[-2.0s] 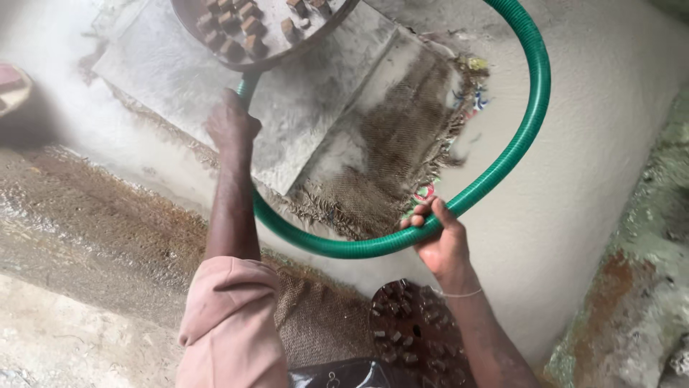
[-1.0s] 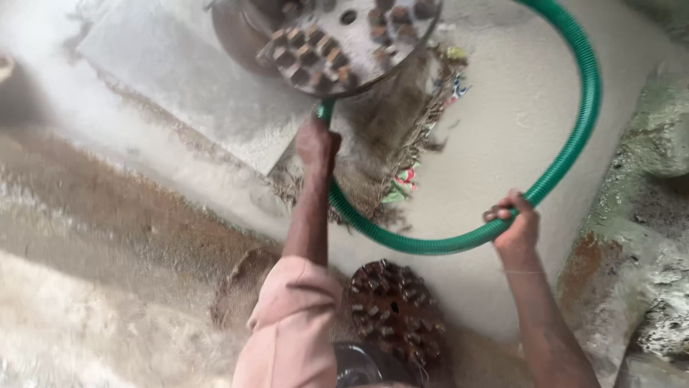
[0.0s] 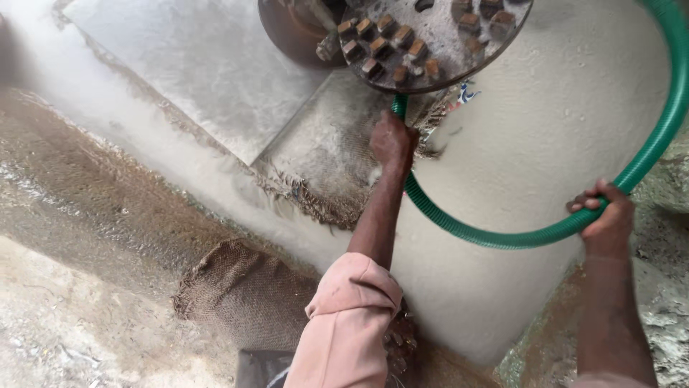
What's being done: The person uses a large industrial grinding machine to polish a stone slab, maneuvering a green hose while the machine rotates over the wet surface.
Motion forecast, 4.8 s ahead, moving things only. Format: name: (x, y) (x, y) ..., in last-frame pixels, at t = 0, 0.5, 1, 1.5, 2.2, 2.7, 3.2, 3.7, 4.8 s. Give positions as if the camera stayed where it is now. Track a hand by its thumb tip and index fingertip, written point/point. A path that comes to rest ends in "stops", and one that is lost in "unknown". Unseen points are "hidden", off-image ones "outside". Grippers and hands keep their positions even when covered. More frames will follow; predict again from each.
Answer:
green ribbed hose: (571, 226) (577, 223) (577, 217) (550, 234) (543, 258) (543, 280) (531, 311) (511, 317) (544, 257)
grinding machine with studded disc: (404, 32) (413, 33) (401, 32) (388, 48) (379, 85) (393, 92) (402, 103) (389, 106) (390, 81)
left hand: (405, 130)/(394, 123) (425, 123)/(412, 118) (415, 128)/(405, 122) (390, 142)/(382, 137) (353, 173)/(346, 165) (360, 176)/(356, 169) (365, 187)/(358, 179) (341, 190)/(339, 184) (371, 168)/(363, 164)
right hand: (603, 181)/(604, 188) (635, 165)/(637, 174) (623, 164)/(628, 172) (578, 193)/(580, 199) (511, 260)/(514, 265) (557, 239)/(559, 248) (550, 269)/(553, 278) (526, 282)/(530, 289) (564, 216)/(566, 221)

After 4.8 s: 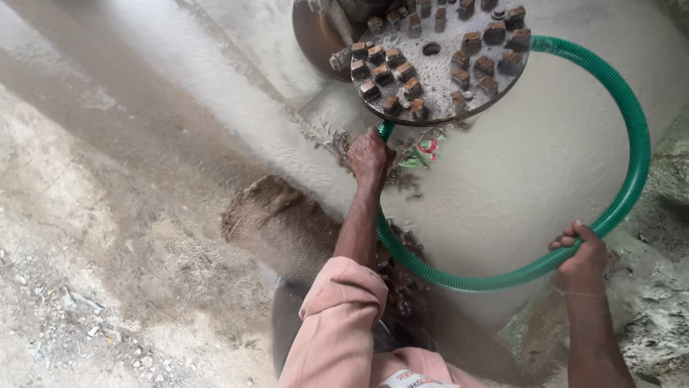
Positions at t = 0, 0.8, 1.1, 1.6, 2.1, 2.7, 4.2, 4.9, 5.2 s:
green ribbed hose: (549, 262) (570, 232) (571, 226) (567, 227) (550, 244) (569, 226) (586, 217) (547, 233) (533, 242)
grinding machine with studded disc: (418, 54) (427, 29) (427, 27) (420, 31) (422, 40) (423, 35) (434, 30) (411, 33) (404, 38)
left hand: (384, 147)/(376, 141) (406, 121)/(399, 116) (402, 119)/(396, 110) (388, 121)/(384, 114) (382, 130)/(378, 124) (394, 126)/(389, 122) (407, 120)/(399, 114) (378, 124)/(371, 118) (366, 129)/(362, 124)
right hand: (579, 221)/(579, 227) (625, 162)/(626, 166) (626, 164)/(628, 167) (592, 187)/(593, 190) (575, 206)/(576, 210) (592, 187)/(594, 191) (612, 174)/(612, 179) (570, 197)/(572, 201) (557, 206)/(559, 211)

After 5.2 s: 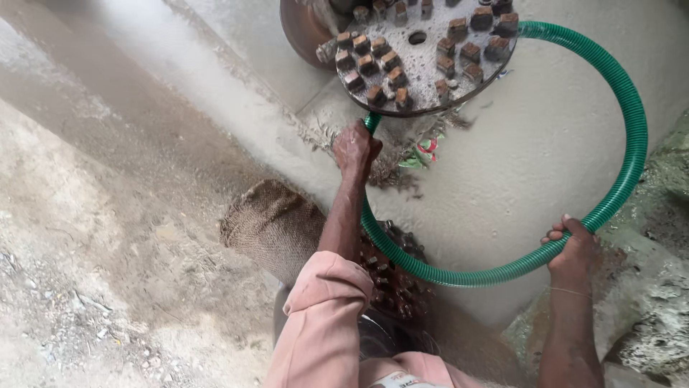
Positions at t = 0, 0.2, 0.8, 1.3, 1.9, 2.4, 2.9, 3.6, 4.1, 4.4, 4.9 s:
green ribbed hose: (543, 255) (545, 257) (588, 229) (587, 234) (566, 235) (488, 285) (465, 308) (485, 291) (546, 247) (595, 211) (613, 191)
grinding machine with studded disc: (405, 47) (408, 50) (430, 37) (442, 29) (415, 21) (385, 31) (377, 50) (383, 32) (397, 1) outside outside
left hand: (368, 140)/(363, 134) (371, 142)/(366, 135) (401, 127)/(394, 120) (420, 120)/(414, 112) (380, 119)/(371, 108) (324, 130)/(322, 126) (313, 147)/(310, 145) (325, 139)/(324, 136) (358, 123)/(354, 118) (393, 100)/(389, 102) (454, 61)/(444, 57)
right hand: (567, 217)/(569, 221) (572, 215)/(574, 220) (619, 183)/(620, 187) (652, 159)/(654, 167) (592, 193)/(594, 199) (518, 249)/(520, 254) (493, 274)/(497, 280) (517, 254)/(520, 259) (576, 205)/(581, 207) (625, 165)/(629, 166) outside/(685, 112)

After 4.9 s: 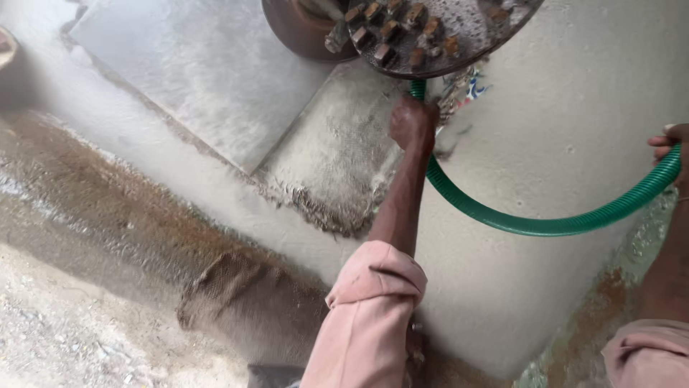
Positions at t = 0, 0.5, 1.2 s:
green ribbed hose: (598, 218) (592, 222) (603, 237)
grinding machine with studded disc: (409, 26) (414, 23) (417, 38)
left hand: (427, 112)/(417, 108) (435, 103)/(422, 99) (415, 133)/(406, 130)

